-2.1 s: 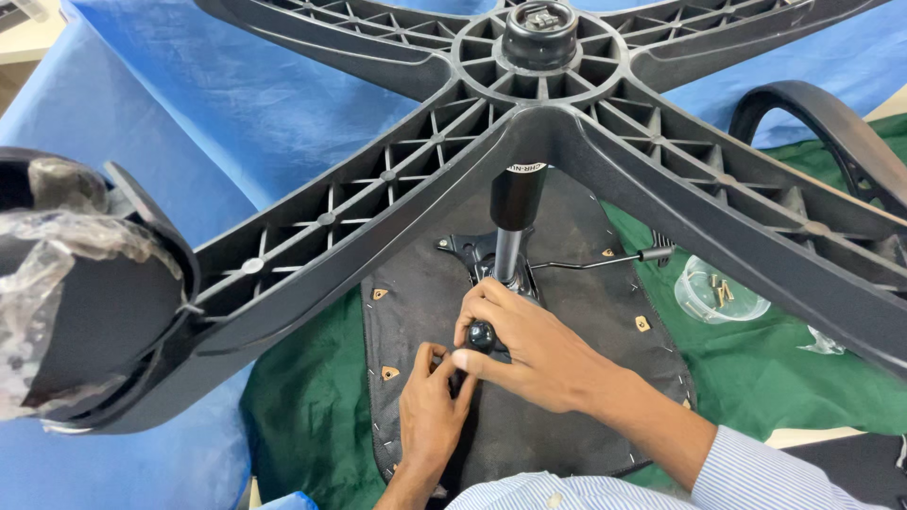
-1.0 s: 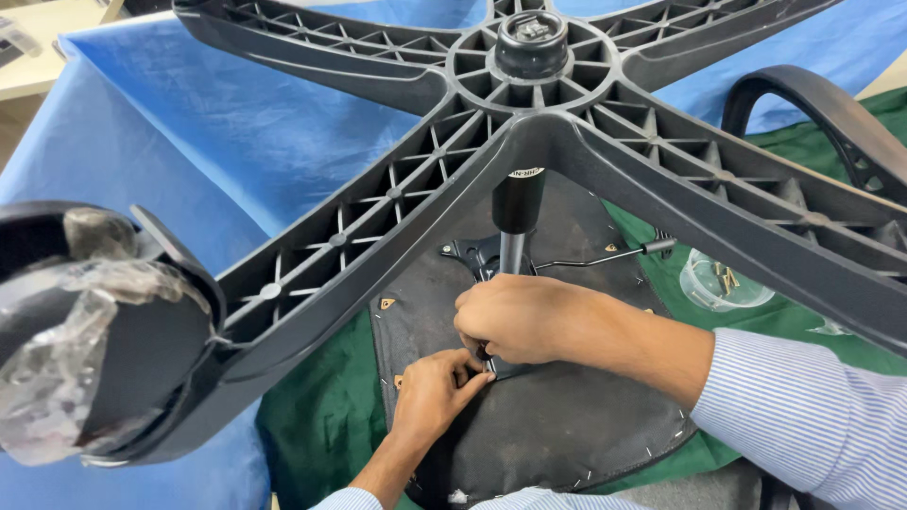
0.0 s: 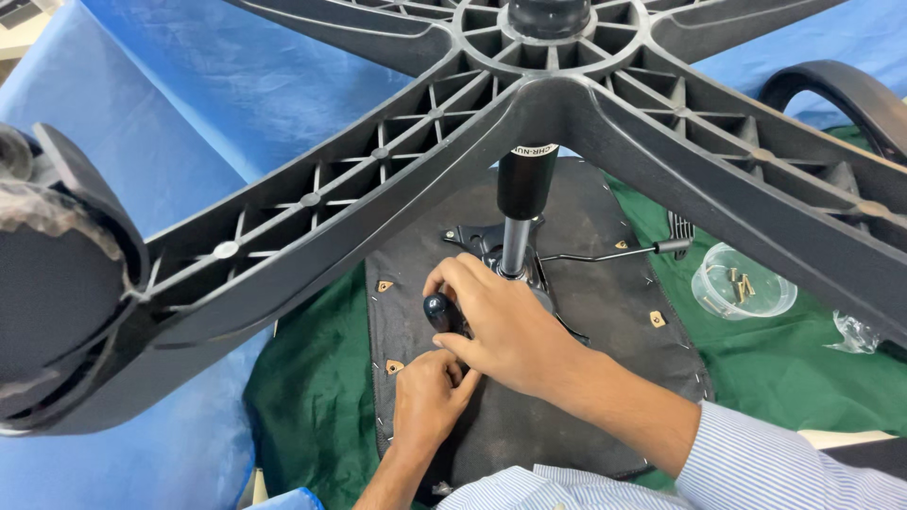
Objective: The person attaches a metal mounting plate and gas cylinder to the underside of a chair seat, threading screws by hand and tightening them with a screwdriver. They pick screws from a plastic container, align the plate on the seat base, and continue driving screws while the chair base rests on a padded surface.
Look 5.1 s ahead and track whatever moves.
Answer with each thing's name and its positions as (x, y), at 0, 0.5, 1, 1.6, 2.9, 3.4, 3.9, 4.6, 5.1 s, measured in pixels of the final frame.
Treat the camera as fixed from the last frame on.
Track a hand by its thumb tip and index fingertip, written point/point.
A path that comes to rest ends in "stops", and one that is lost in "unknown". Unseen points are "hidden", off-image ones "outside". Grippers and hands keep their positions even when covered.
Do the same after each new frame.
black-handled screwdriver: (445, 317) (477, 301) (483, 300) (467, 308) (472, 303) (485, 320) (477, 315) (479, 305) (482, 298)
left hand: (479, 369)/(451, 383) (461, 344)/(458, 322) (467, 287)/(495, 276) (483, 295)/(460, 291) (487, 298)/(493, 291) (511, 301)/(494, 305) (458, 297)/(497, 292) (495, 296)/(491, 286) (450, 340)/(456, 326)
right hand: (439, 339)/(436, 288) (469, 324)/(454, 271) (480, 346)/(493, 316) (477, 358)/(487, 332) (475, 354)/(492, 322) (490, 367)/(496, 328) (477, 359)/(493, 324) (479, 357)/(481, 320) (479, 341)/(489, 315)

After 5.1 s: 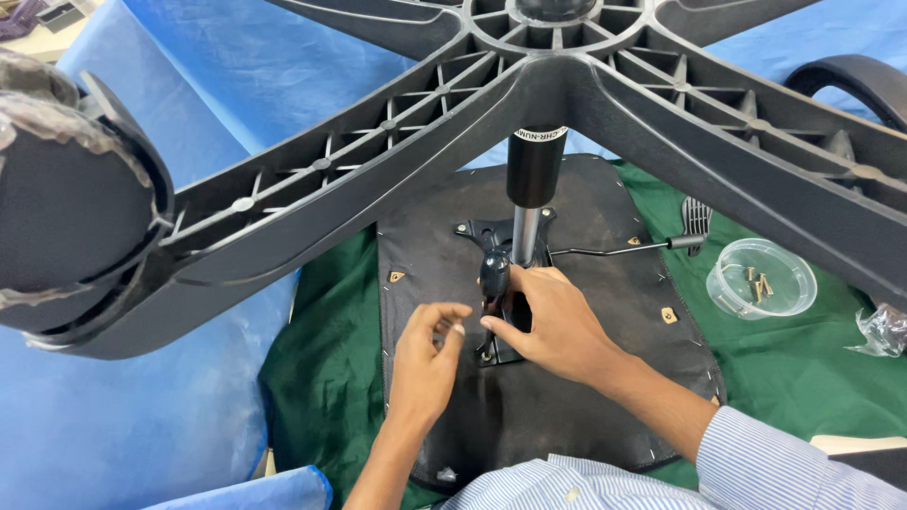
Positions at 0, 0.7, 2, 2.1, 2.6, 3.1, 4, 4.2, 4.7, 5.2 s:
black-handled screwdriver: (493, 283) (496, 286) (493, 280) (495, 280) (483, 284) (485, 281) (481, 285) (481, 290) stops
left hand: (460, 324)/(466, 311) (479, 361)/(478, 347) (487, 354)/(482, 344) (484, 356)/(483, 344) (485, 355)/(475, 350) (487, 353)/(481, 343) (491, 351)/(473, 354) (490, 355)/(477, 355) (474, 308)/(474, 261) (500, 297)/(474, 277)
right hand: (488, 325)/(499, 300) (480, 317)/(492, 300) (495, 314)/(493, 283) (498, 312)/(494, 286) (481, 320)/(499, 302) (488, 318)/(497, 289) (482, 323)/(491, 288) (480, 328)/(495, 310) (486, 326)/(487, 297) (489, 333)/(494, 300)

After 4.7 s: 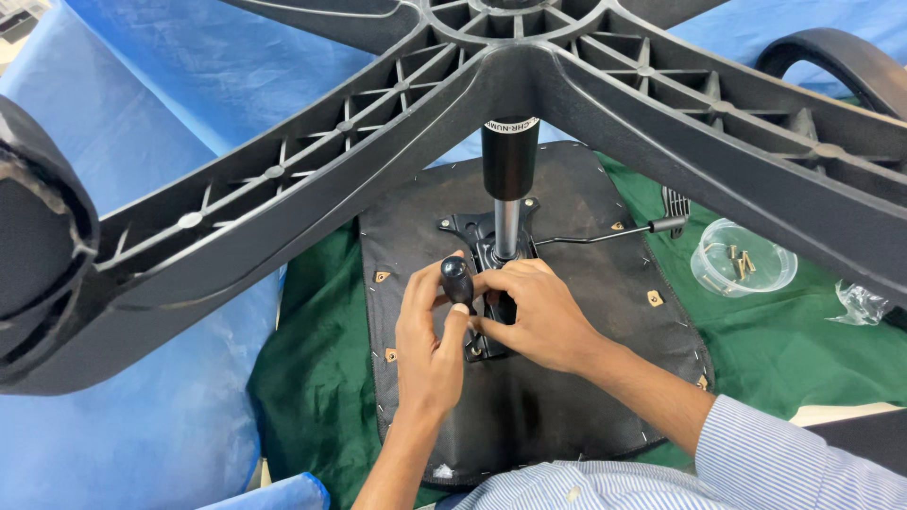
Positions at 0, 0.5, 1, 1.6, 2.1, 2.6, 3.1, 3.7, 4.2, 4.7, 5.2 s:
black-handled screwdriver: (458, 285) (462, 291) (461, 292) (462, 298) (468, 286) (478, 295) (472, 301) (469, 302) (463, 296) (458, 302) (465, 285)
left hand: (460, 308)/(456, 260) (484, 295)/(457, 277) (493, 289)/(473, 275) (454, 300)/(476, 282) (477, 291)/(467, 273) (499, 295)/(465, 284) (502, 293)/(481, 284) (485, 306)/(484, 284) (487, 292)/(458, 285) (492, 289)/(475, 289) (474, 296)/(457, 263)
right hand: (473, 325)/(473, 296) (477, 332)/(480, 298) (476, 336)/(472, 287) (470, 336)/(478, 307) (480, 331)/(480, 308) (488, 337)/(501, 314) (488, 339)/(495, 308) (478, 335)/(476, 300) (479, 340)/(481, 313) (480, 342)/(472, 298) (476, 327)/(477, 283)

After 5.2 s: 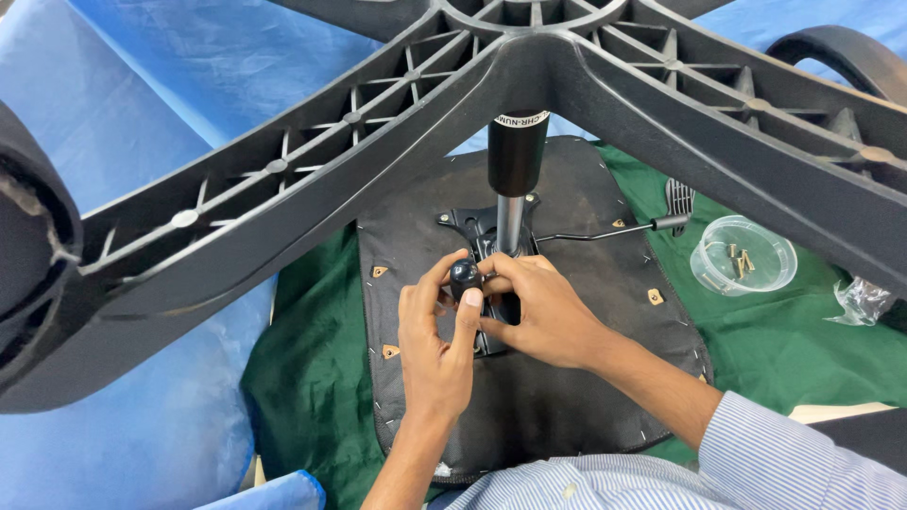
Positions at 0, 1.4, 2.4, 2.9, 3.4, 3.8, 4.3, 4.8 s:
left hand: (476, 295)/(459, 260) (494, 300)/(460, 278) (475, 353)/(465, 340) (476, 356)/(468, 347) (479, 355)/(465, 349) (457, 289)/(456, 238) (487, 277)/(473, 261) (453, 268)/(465, 276)
right hand: (477, 326)/(478, 281) (470, 338)/(475, 305) (462, 328)/(467, 306) (478, 320)/(469, 296) (463, 326)/(481, 303) (474, 330)/(486, 301) (475, 338)/(480, 301) (469, 341)/(483, 318)

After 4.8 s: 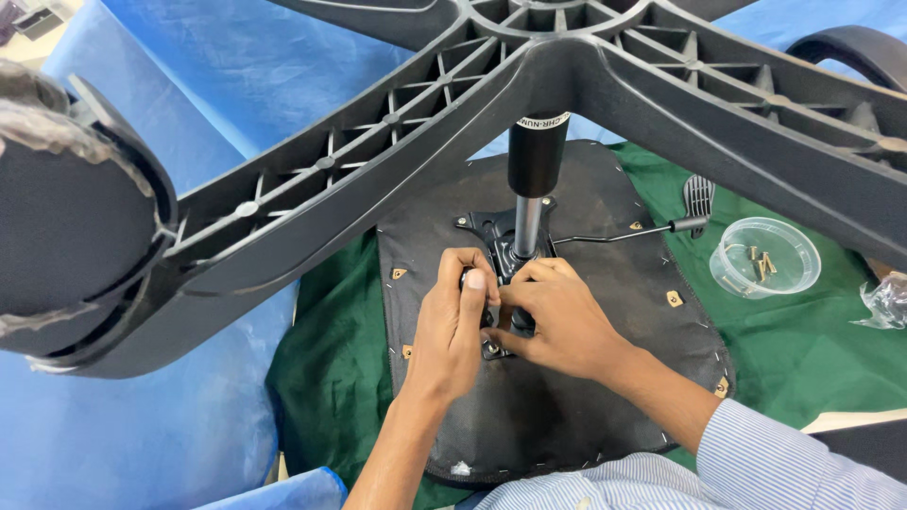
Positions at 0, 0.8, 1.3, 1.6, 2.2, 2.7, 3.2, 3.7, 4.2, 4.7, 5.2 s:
black-handled screwdriver: (476, 289) (485, 291) (504, 283) (495, 282) (498, 287) (495, 285) (493, 281) (506, 292) (503, 289) (497, 292) (479, 286)
left hand: (475, 267)/(486, 276) (508, 272)/(490, 275) (502, 270)/(525, 263) (497, 274)/(515, 257) (518, 273)/(501, 272) (518, 264)/(512, 264) (501, 264)/(519, 268) (533, 275)/(515, 276) (528, 269)/(526, 277) (492, 276)/(511, 277) (504, 273)/(482, 266)
right hand: (489, 340)/(502, 317) (502, 340)/(510, 306) (504, 344)/(510, 319) (497, 336)/(513, 313) (499, 336)/(512, 304) (501, 340)/(504, 297) (500, 332)/(511, 304) (502, 339)/(505, 307) (507, 335)/(509, 305) (496, 338)/(500, 303) (489, 324)/(498, 288)

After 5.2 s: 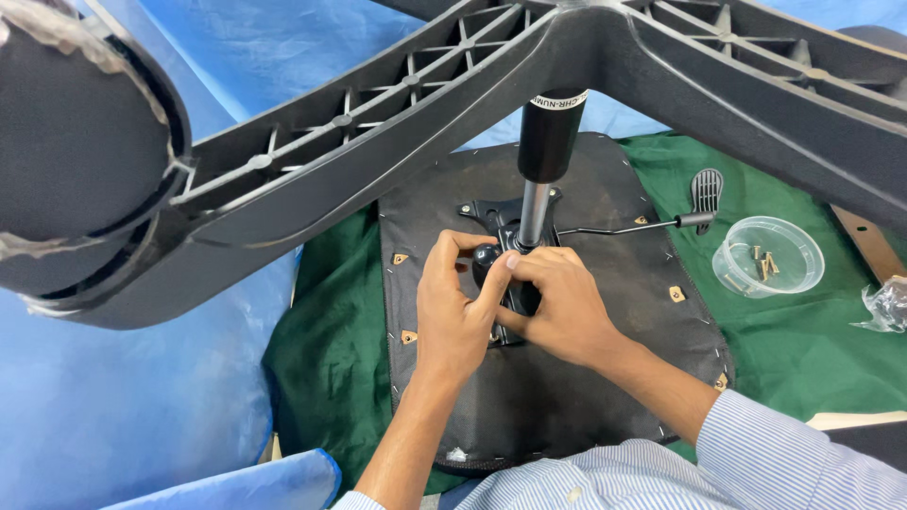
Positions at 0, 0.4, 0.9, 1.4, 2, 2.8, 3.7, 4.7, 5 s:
black-handled screwdriver: (486, 268) (493, 264) (498, 260) (500, 261) (500, 259) (504, 263) (496, 268) (502, 262) (509, 259)
left hand: (513, 253)/(490, 247) (497, 273)/(497, 225) (514, 272)/(494, 241) (495, 256)/(505, 224) (505, 267)/(498, 242) (518, 270)/(497, 245) (510, 272)/(499, 251) (508, 263)/(513, 237) (516, 258)/(520, 239)

